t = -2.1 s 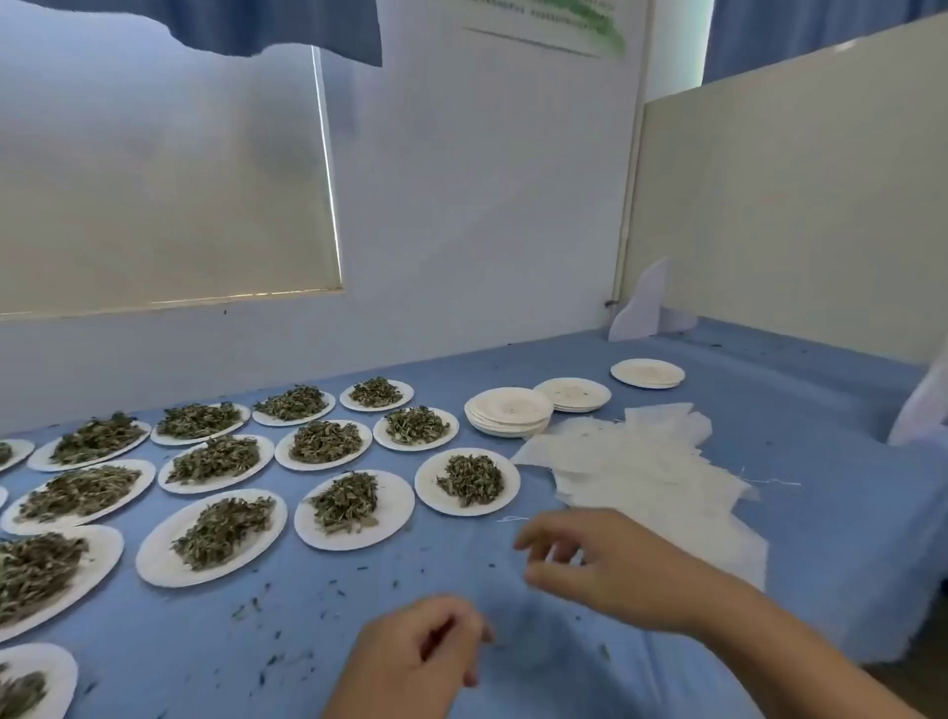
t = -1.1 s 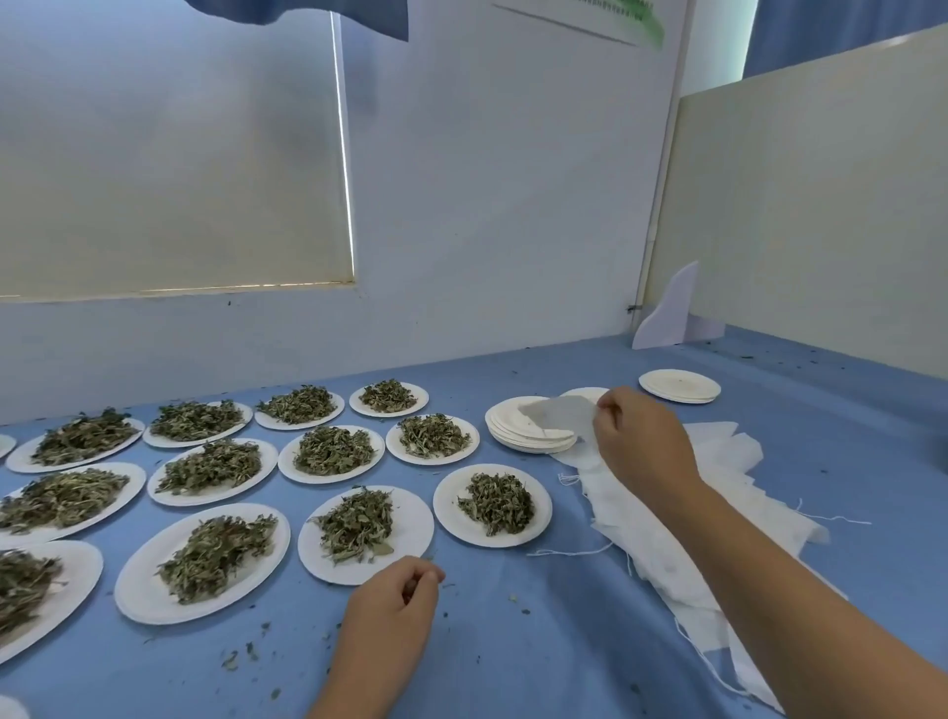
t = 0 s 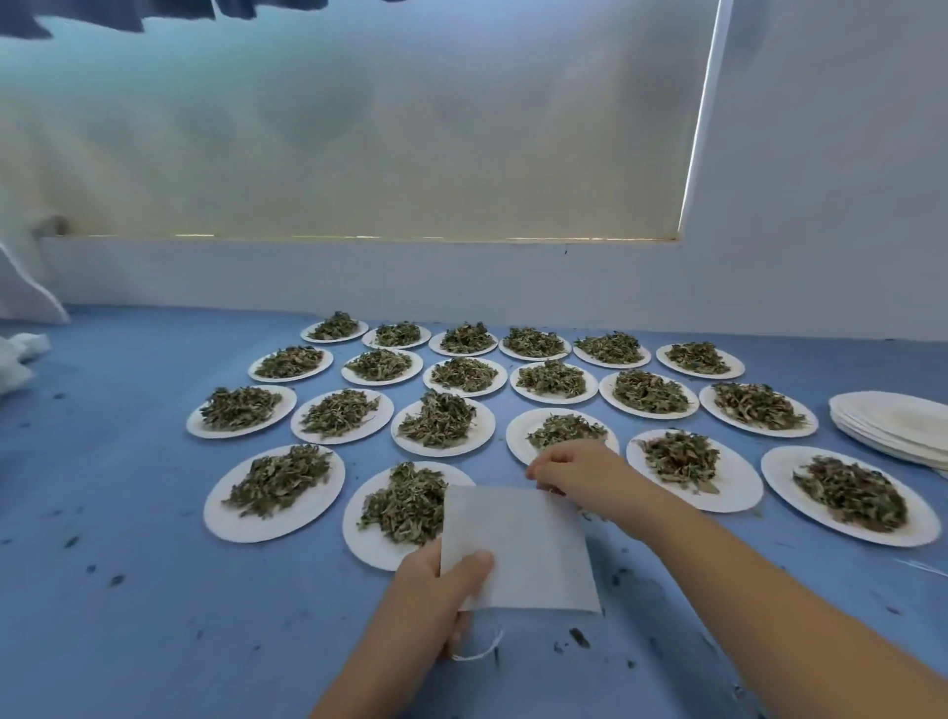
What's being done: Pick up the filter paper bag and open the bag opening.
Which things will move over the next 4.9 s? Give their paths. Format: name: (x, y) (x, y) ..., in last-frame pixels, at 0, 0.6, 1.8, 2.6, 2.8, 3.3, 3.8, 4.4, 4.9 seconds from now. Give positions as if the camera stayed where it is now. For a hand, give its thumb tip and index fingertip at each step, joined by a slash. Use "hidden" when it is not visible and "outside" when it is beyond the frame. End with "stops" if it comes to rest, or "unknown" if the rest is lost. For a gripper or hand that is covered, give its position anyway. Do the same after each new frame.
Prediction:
white filter paper bag: (518, 549) (504, 578) (446, 449) (526, 407) (537, 424) (542, 446) (552, 465) (551, 473) (554, 463)
white paper plate: (406, 516) (410, 516) (604, 592) (607, 610) stops
left hand: (487, 553)/(490, 569) (498, 573)/(518, 570) (430, 443)/(435, 468) (517, 410)/(503, 440) (523, 433)/(511, 452) (547, 468)/(537, 479) (526, 462)/(525, 462) (532, 491)/(550, 486) (531, 474)/(544, 475)
right hand: (535, 471)/(531, 488) (474, 483)/(470, 486) (662, 552)/(662, 553) (517, 411)/(502, 435) (531, 434)/(514, 455) (566, 475)/(564, 498) (569, 494)/(582, 498) (565, 493)/(573, 483) (615, 569)/(595, 523)

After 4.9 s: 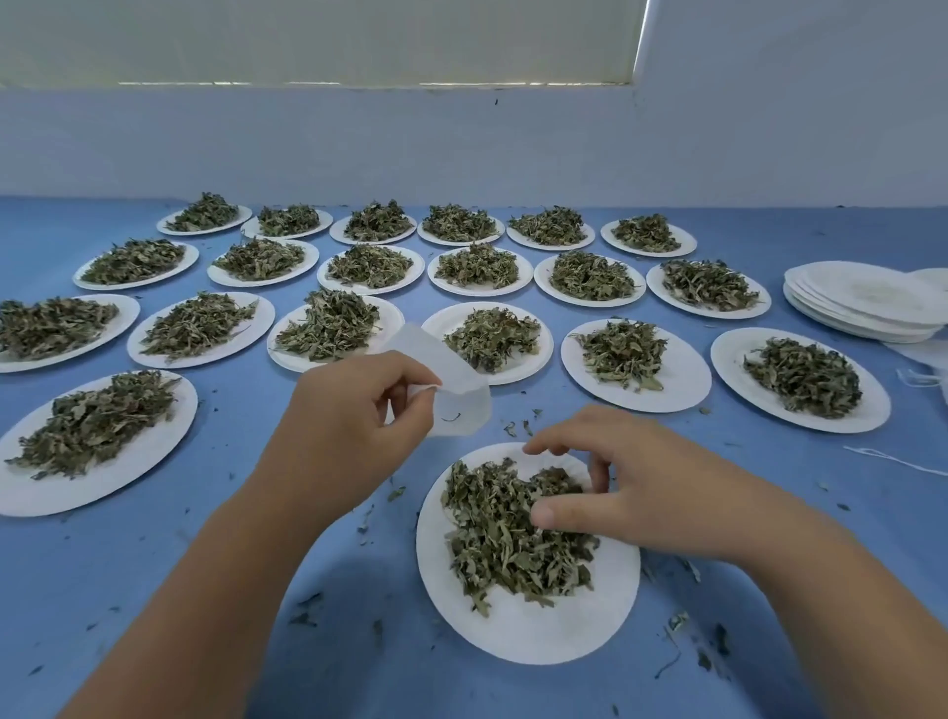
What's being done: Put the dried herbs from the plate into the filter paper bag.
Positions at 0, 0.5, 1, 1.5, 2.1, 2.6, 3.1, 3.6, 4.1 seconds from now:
white filter paper bag: (441, 383) (465, 414) (467, 416) (443, 395) (431, 392) (475, 415) (475, 410) (479, 421) (484, 409)
bunch of dried green herbs: (551, 497) (550, 497) (560, 460) (513, 443) (513, 453) (494, 432) (491, 443) (482, 444) hidden
left hand: (425, 394)/(443, 394) (438, 408)/(447, 417) (447, 409)/(452, 421) (471, 421)/(479, 434) (477, 425)/(487, 436) (458, 402)/(462, 422) (476, 417)/(484, 429) (462, 401)/(472, 418) (466, 407)/(481, 421)
right hand: (533, 515)/(514, 448) (515, 516)/(496, 485) (537, 472)/(520, 460) (481, 443)/(482, 407) (486, 445)/(471, 445) (468, 482)/(512, 396) (492, 445)/(480, 433) (476, 456)/(464, 427) (474, 466)/(450, 458)

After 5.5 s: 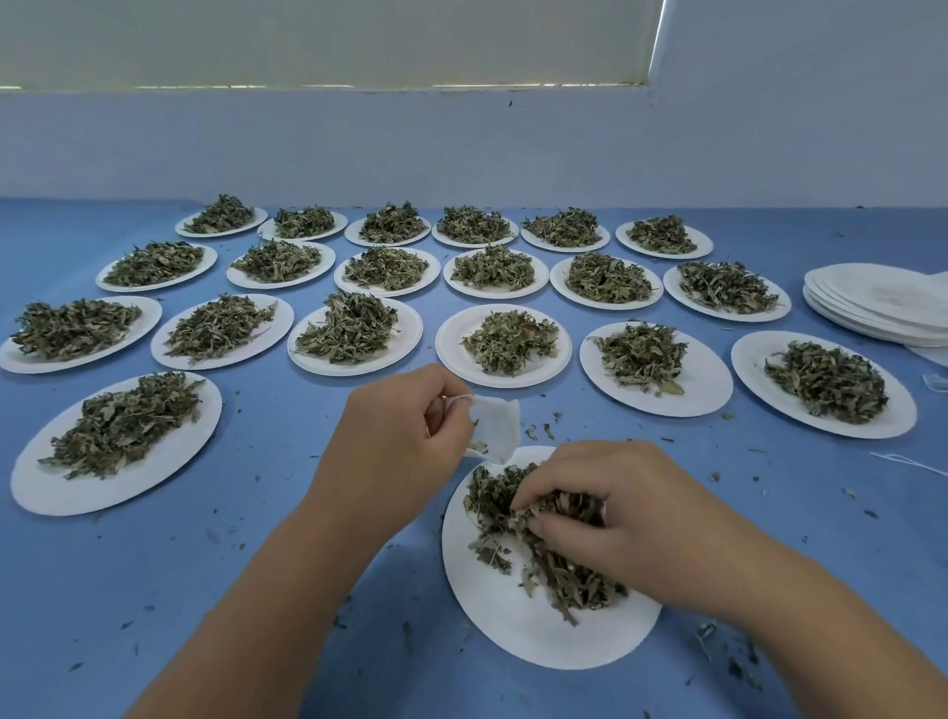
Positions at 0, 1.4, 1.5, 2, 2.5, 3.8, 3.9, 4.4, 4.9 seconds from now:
white filter paper bag: (489, 427) (498, 426) (498, 425) (493, 422) (496, 429) (506, 423) (508, 426) (511, 432) (517, 438)
bunch of dried green herbs: (563, 508) (501, 434) (503, 435) (492, 427) (502, 435) (493, 432) (496, 434) (496, 437) hidden
bunch of dried green herbs: (581, 581) (581, 581) (581, 581) (581, 581) (581, 581) (573, 558) (570, 555) (581, 526) (565, 481)
left hand: (457, 402)/(466, 414) (477, 402)/(481, 423) (479, 403)/(483, 425) (467, 393)/(474, 415) (478, 403)/(489, 423) (471, 396)/(482, 413) (475, 398)/(484, 417) (475, 400)/(486, 415) (483, 408)/(493, 426)
right hand: (527, 516)/(504, 511) (508, 419)/(504, 388) (506, 419)/(504, 363) (496, 448)/(514, 422) (507, 434)/(507, 431) (539, 603)/(522, 518) (535, 584)/(519, 524) (553, 547)/(541, 527) (563, 494)/(550, 470)

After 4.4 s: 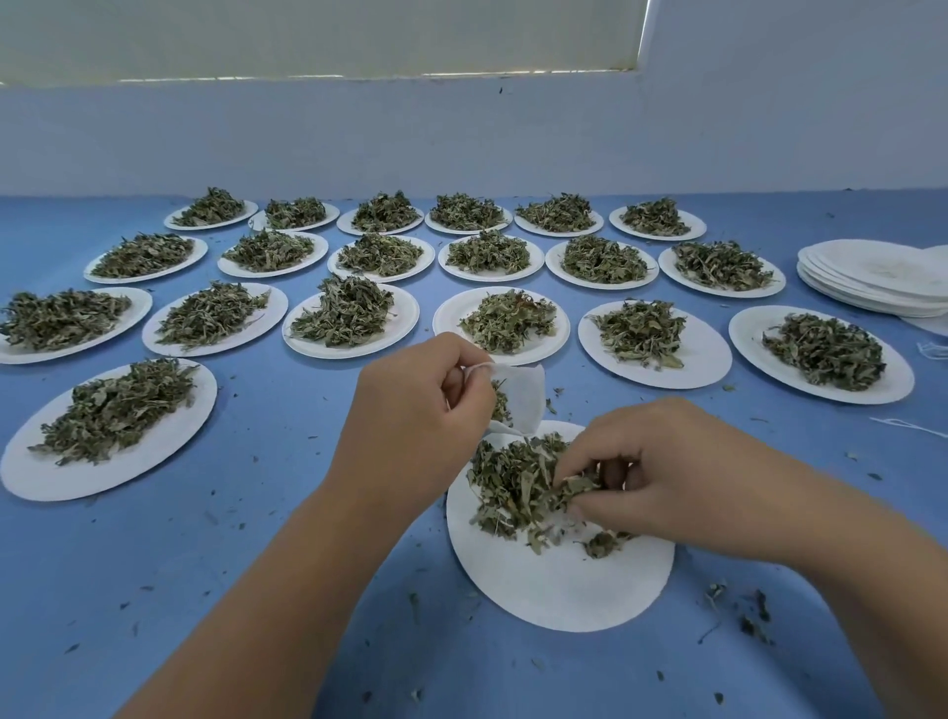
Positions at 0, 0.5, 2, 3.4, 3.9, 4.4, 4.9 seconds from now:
white filter paper bag: (514, 399) (520, 405) (502, 407) (504, 394) (480, 376) (478, 375) (483, 381)
bunch of dried green herbs: (590, 483) (574, 433) (524, 403) hidden (472, 376) stops
bunch of dried green herbs: (515, 477) (515, 477) (515, 477) (515, 477) (515, 477) (525, 492) (513, 501)
left hand: (477, 369)/(488, 382) (486, 376)/(496, 394) (489, 377)/(508, 393) (487, 363)/(503, 378) (444, 339)/(460, 354) (440, 341)/(462, 352) (451, 347)/(464, 359)
right hand: (561, 510)/(547, 491) (571, 451)/(556, 429) (508, 401)/(493, 390) (488, 442)/(469, 418) (486, 509)/(481, 422) (502, 522)/(480, 454) (494, 503)/(486, 488)

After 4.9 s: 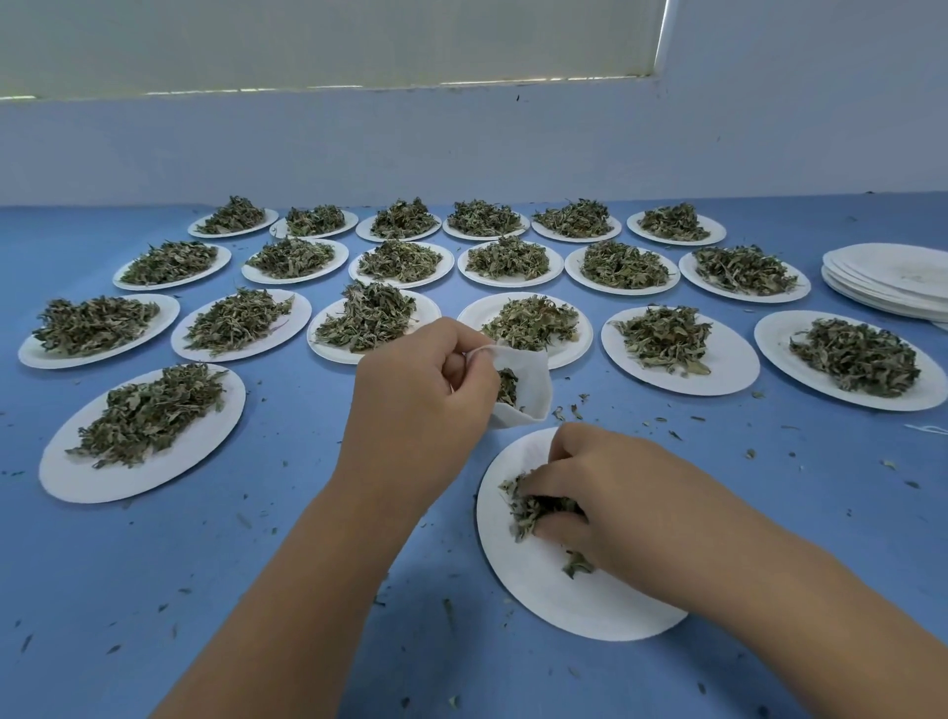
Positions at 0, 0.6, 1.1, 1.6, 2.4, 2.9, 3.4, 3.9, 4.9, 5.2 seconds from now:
white filter paper bag: (515, 387) (530, 399) (548, 418) (557, 420) (558, 421) (548, 411) (562, 424) (549, 410) (551, 411) (540, 402)
bunch of dried green herbs: (545, 507) (588, 463) (584, 421) (584, 410) (583, 428) (564, 404) (573, 419) (558, 404) (549, 398) (546, 395)
left hand: (483, 353)/(497, 365) (496, 366)/(508, 382) (533, 392)/(542, 403) (538, 399)/(556, 413) (540, 394)/(555, 409) (527, 378)/(540, 396) (549, 401)/(568, 415) (528, 378)/(549, 390) (536, 380)/(558, 392) (525, 363)/(543, 378)
right hand: (526, 509)/(516, 494) (576, 483)/(556, 478) (568, 436)/(550, 418) (556, 430)/(560, 410) (564, 402)/(560, 398) (561, 425)/(568, 401) (569, 422)/(568, 420) (574, 400)/(559, 399) (537, 460)/(513, 450) (559, 431)/(530, 410)

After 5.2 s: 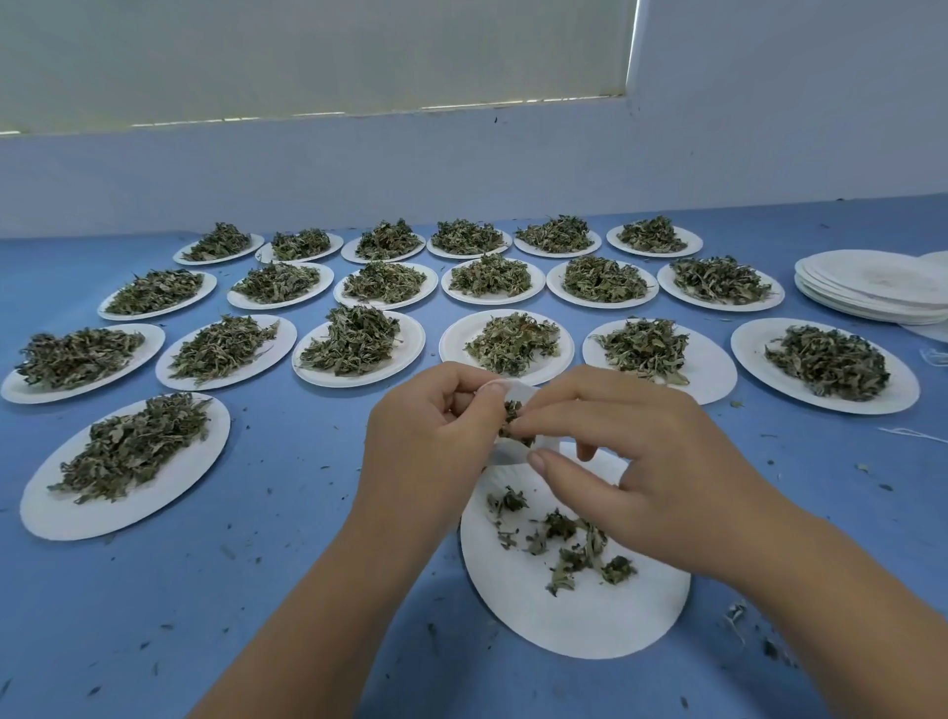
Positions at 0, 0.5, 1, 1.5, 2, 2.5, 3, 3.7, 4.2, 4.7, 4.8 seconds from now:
white filter paper bag: (515, 422) (524, 420) (505, 419) (522, 426) (520, 426) (526, 428) (529, 425) (525, 431) (526, 441) (519, 425) (518, 425)
bunch of dried green herbs: (581, 550) (581, 550) (581, 550) (586, 543) (588, 541) (561, 559) (599, 529) (542, 428) (533, 429) (525, 429) (524, 429)
left hand: (500, 384)/(517, 398) (517, 393)/(533, 403) (482, 366)/(496, 385) (496, 381)/(508, 399) (495, 381)/(508, 401) (498, 387)/(514, 404) (493, 387)/(501, 396) (508, 401)/(514, 416) (514, 409)/(529, 422) (495, 384)/(507, 407) (497, 381)/(505, 405)
right hand: (533, 451)/(505, 431) (508, 493)/(478, 446) (609, 490)/(590, 446) (556, 576)/(531, 505) (559, 581)/(524, 496) (546, 553)/(510, 539) (562, 537)/(547, 544) (524, 436)/(514, 404) (529, 444)/(535, 434) (546, 432)/(547, 377) (543, 464)/(537, 401)

